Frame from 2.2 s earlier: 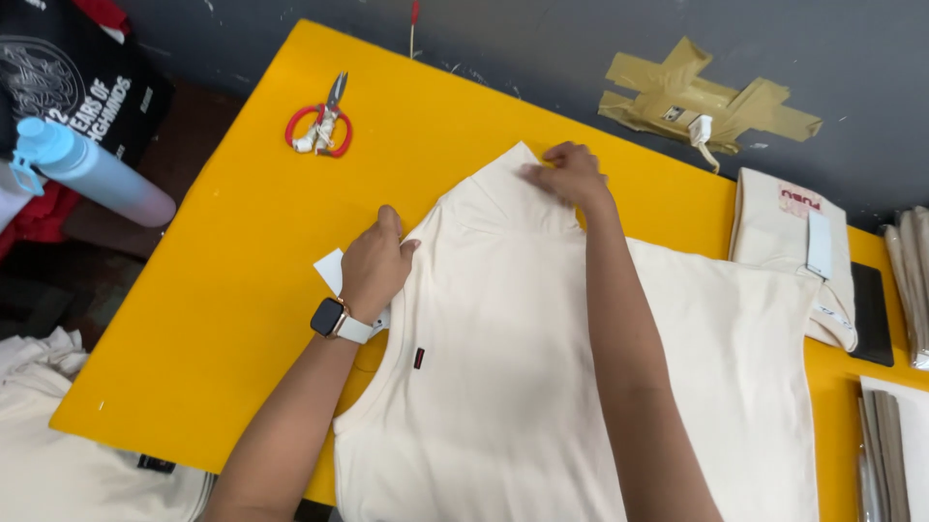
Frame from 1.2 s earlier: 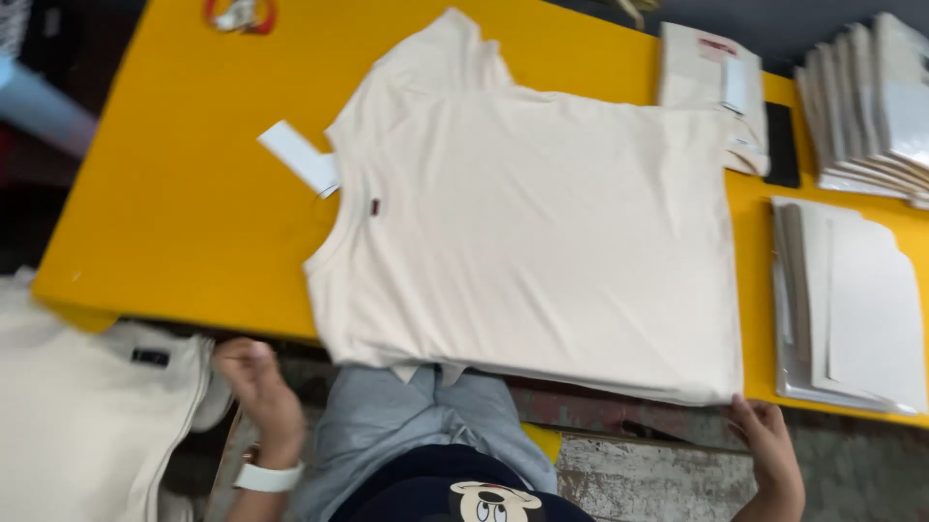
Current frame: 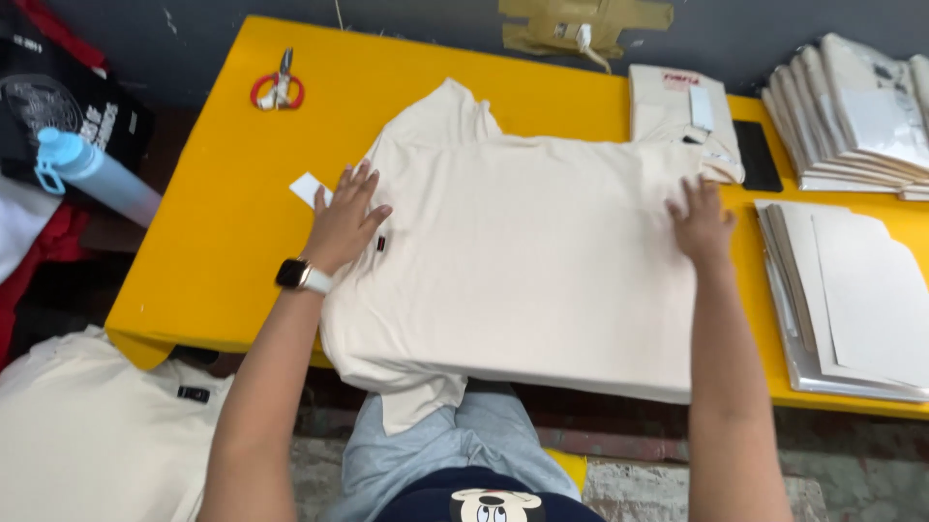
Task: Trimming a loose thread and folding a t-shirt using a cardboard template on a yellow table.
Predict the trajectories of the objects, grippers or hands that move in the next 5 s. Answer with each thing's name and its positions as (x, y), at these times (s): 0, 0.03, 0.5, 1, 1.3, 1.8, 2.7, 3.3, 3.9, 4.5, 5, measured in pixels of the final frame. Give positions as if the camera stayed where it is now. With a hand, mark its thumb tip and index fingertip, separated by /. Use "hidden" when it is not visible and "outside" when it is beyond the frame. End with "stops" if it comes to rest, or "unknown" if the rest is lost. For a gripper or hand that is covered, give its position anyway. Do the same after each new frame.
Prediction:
cream t-shirt: (515, 261) (512, 263) (527, 261) (527, 262) (524, 255) (522, 251) (532, 261) (525, 245) (506, 237) (503, 235) (497, 225)
cardboard template sheet: (875, 297) (875, 297) (875, 297) (843, 251) (865, 283) (754, 207) (412, 243) (392, 236) (389, 237) (387, 237) (390, 226)
left hand: (382, 209)/(371, 179) (388, 200)/(377, 171) (348, 182)/(347, 155) (348, 246)/(356, 228) (317, 296)/(321, 279) (378, 320)/(380, 287) (333, 270)/(339, 253) (338, 259)/(333, 264) (368, 411)/(364, 377) (412, 404)/(410, 365) (402, 316)/(414, 300)
right hand: (670, 209)/(685, 188) (660, 209)/(677, 185) (783, 304)/(854, 297) (825, 306)/(847, 320) (802, 324)/(844, 321) (752, 287)/(744, 276) (452, 192)/(458, 172) (401, 300)/(380, 257) (406, 298)/(382, 255) (406, 294)/(380, 254) (413, 293)/(380, 263)

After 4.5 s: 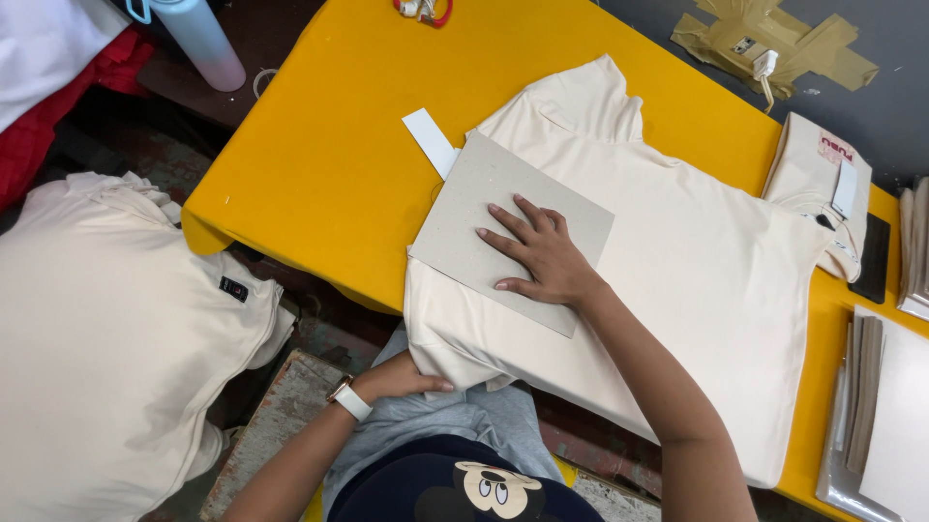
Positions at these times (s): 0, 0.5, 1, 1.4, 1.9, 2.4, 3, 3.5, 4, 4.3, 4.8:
cream t-shirt: (624, 268) (636, 266) (637, 253) (631, 262) (643, 256) (633, 237) (650, 246) (654, 249) (655, 240) (640, 242) (621, 279)
cardboard template sheet: (511, 232) (517, 221) (559, 203) (453, 196) stops
left hand: (453, 389)/(455, 344) (489, 313)/(497, 294) (516, 179)/(496, 180) (511, 185)/(487, 181) (503, 179)/(475, 169) (500, 179)/(474, 177) (506, 181)/(483, 178) (495, 175)/(488, 177) (510, 212)/(515, 185) (509, 213)/(515, 183) (503, 194)/(507, 174)
right hand: (494, 288)/(478, 233) (499, 287)/(475, 243) (528, 262)/(506, 225) (621, 343)/(648, 295) (746, 450)/(738, 424) (789, 368)/(795, 373) (578, 294)/(573, 263) (504, 248)/(494, 238) (529, 180)/(516, 176) (598, 85)/(588, 77) (487, 307)/(502, 301)

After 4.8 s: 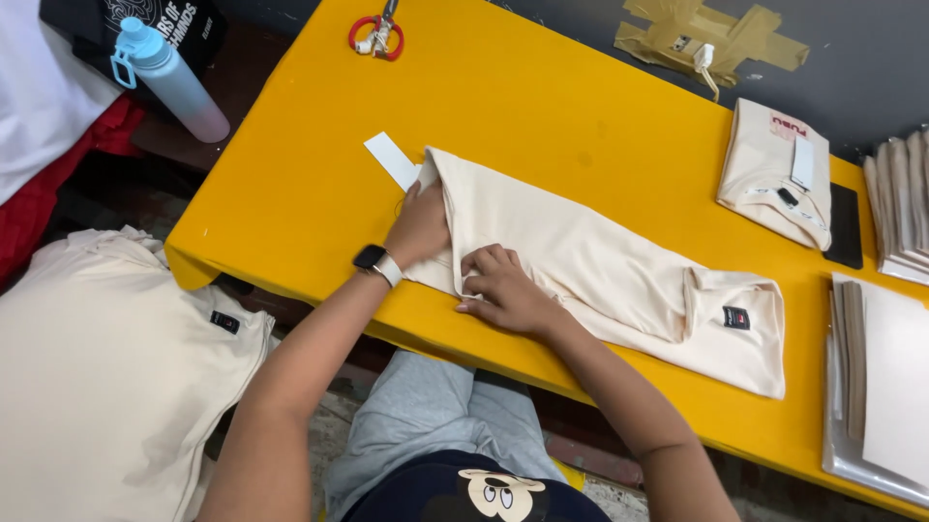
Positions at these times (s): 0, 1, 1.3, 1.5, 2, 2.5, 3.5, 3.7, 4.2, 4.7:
cream t-shirt: (581, 268) (573, 275) (582, 281) (586, 282) (582, 282) (594, 281) (581, 274) (586, 274) (574, 278) (573, 273)
left hand: (464, 203)/(468, 185) (236, 227)/(244, 215) (387, 254)/(378, 261) (393, 269)/(364, 257) (371, 258)/(354, 246) (480, 244)/(477, 209) (525, 245)/(506, 194) (525, 245)/(507, 193) (521, 234)/(508, 195) (496, 228)/(502, 196)
right hand: (456, 309)/(472, 303) (458, 322)/(475, 310) (460, 323)/(477, 313) (460, 323)/(477, 312) (460, 324)/(478, 313) (459, 330)/(472, 310) (810, 375)/(803, 358) (822, 310)/(814, 292) (789, 280)/(796, 276) (606, 210)/(609, 209)

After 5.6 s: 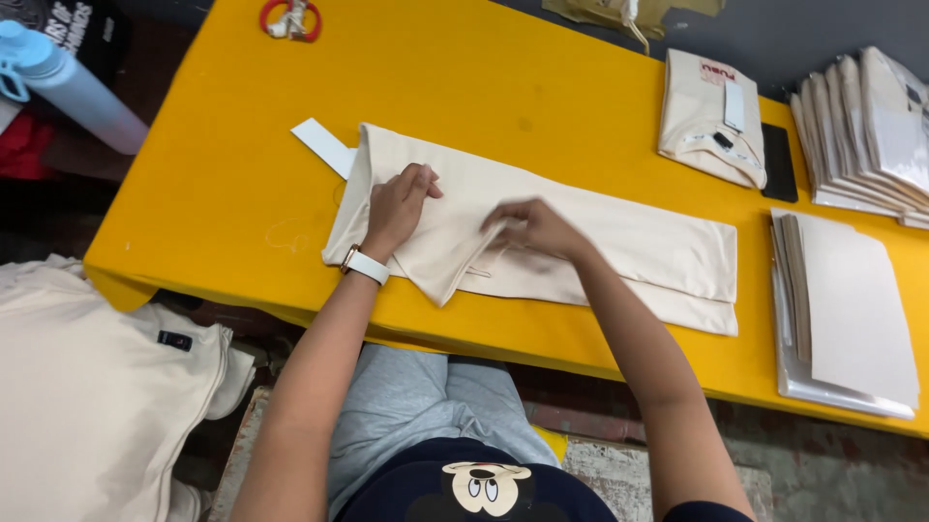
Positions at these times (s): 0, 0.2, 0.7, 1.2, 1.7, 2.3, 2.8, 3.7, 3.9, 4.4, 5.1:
cream t-shirt: (530, 239) (525, 237) (532, 240) (536, 242) (547, 243) (556, 240) (544, 234) (546, 242) stops
left hand: (422, 181)/(436, 182) (425, 183)/(422, 144) (416, 189)/(404, 150) (427, 136)/(433, 137) (416, 144)/(416, 140) (426, 102)/(428, 97) outside (379, 127)/(366, 133) (378, 127)/(369, 131) (365, 112)/(363, 110) (365, 138)/(367, 124)
right hand: (504, 228)/(485, 219) (500, 189)/(492, 162) (444, 210)/(429, 194) (433, 215)/(422, 196) (434, 214)/(421, 186) (435, 216)/(423, 188) (434, 215)/(422, 187) (435, 216)/(421, 196) stops

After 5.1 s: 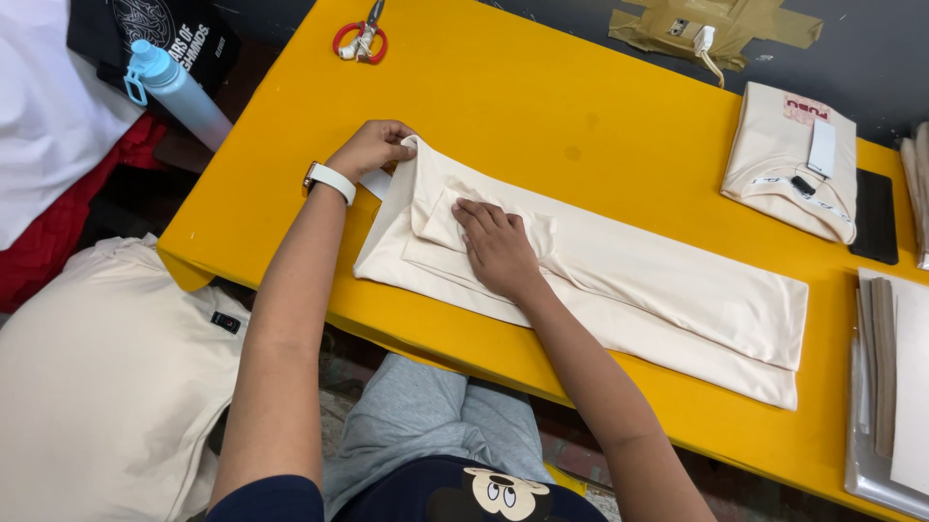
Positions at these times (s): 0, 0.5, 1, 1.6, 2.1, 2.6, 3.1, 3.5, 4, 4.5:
cream t-shirt: (581, 276) (579, 274) (577, 272) (572, 273) (571, 271) (559, 276) (553, 272) (555, 271) (546, 269) (553, 265)
left hand: (413, 154)/(417, 141) (408, 140)/(416, 138) (403, 144)/(410, 144) (364, 269)/(334, 241) (489, 227)/(484, 208) (488, 239)/(467, 197) (522, 255)/(506, 210) (599, 390)/(617, 354) (620, 393)/(632, 355) (506, 250)/(485, 208)
right hand: (466, 237)/(456, 217) (466, 238)/(455, 217) (466, 237)/(454, 214) (468, 241)/(457, 217) (470, 241)/(464, 236) (780, 366)/(799, 351) (749, 363)/(773, 332) (633, 381)/(648, 345) (787, 408)/(793, 398) (736, 284)/(758, 262)

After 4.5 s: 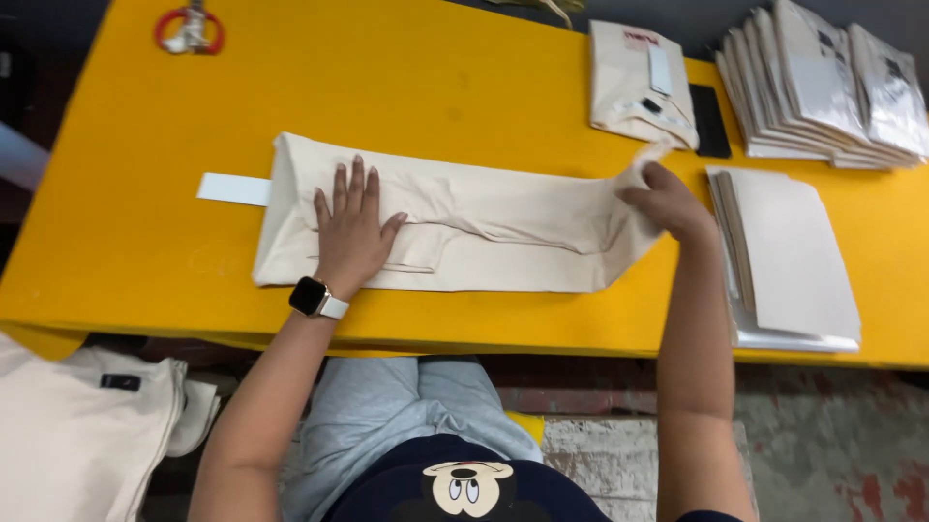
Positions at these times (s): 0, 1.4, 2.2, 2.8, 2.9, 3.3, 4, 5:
cream t-shirt: (457, 220) (476, 255) (470, 245) stops
left hand: (408, 216)/(377, 180) (406, 165)/(394, 179) (387, 187)/(373, 190) (392, 192)/(394, 187) (395, 186)/(392, 182) (408, 192)/(404, 183) (405, 170)/(397, 167) (419, 189)/(397, 188)
right hand: (615, 197)/(628, 175) (570, 235)/(572, 239) (523, 179)/(529, 183) (525, 182)/(528, 183) (526, 181)/(528, 181) (526, 177)/(528, 180) (527, 179)/(530, 179) (525, 189)/(529, 189)

